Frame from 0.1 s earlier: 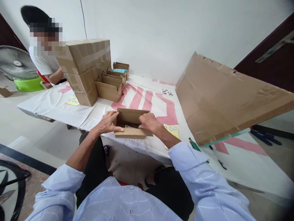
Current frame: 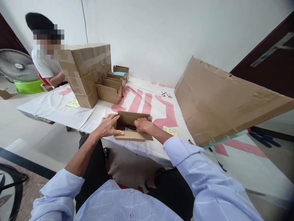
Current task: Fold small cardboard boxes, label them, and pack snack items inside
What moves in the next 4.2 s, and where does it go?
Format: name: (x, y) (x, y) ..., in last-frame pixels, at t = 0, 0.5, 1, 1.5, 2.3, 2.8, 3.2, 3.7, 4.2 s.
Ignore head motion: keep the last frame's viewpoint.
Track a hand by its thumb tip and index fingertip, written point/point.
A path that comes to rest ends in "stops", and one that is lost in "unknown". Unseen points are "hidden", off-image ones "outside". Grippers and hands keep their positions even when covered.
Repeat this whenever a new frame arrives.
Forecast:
small open cardboard box: (133, 126) (134, 128) (141, 111) (145, 114) stops
green and white snack pack: (131, 130) (135, 118) (140, 107) (142, 122) (140, 110) (139, 116) (138, 119) (144, 108) (149, 104)
left hand: (124, 133)/(122, 117) (124, 144)/(122, 131) (130, 118)/(128, 113) (135, 124)/(136, 109) (137, 117)/(135, 106) (136, 121)/(135, 112) (135, 124)/(133, 116) (138, 113)/(138, 101) (143, 110)/(141, 94)

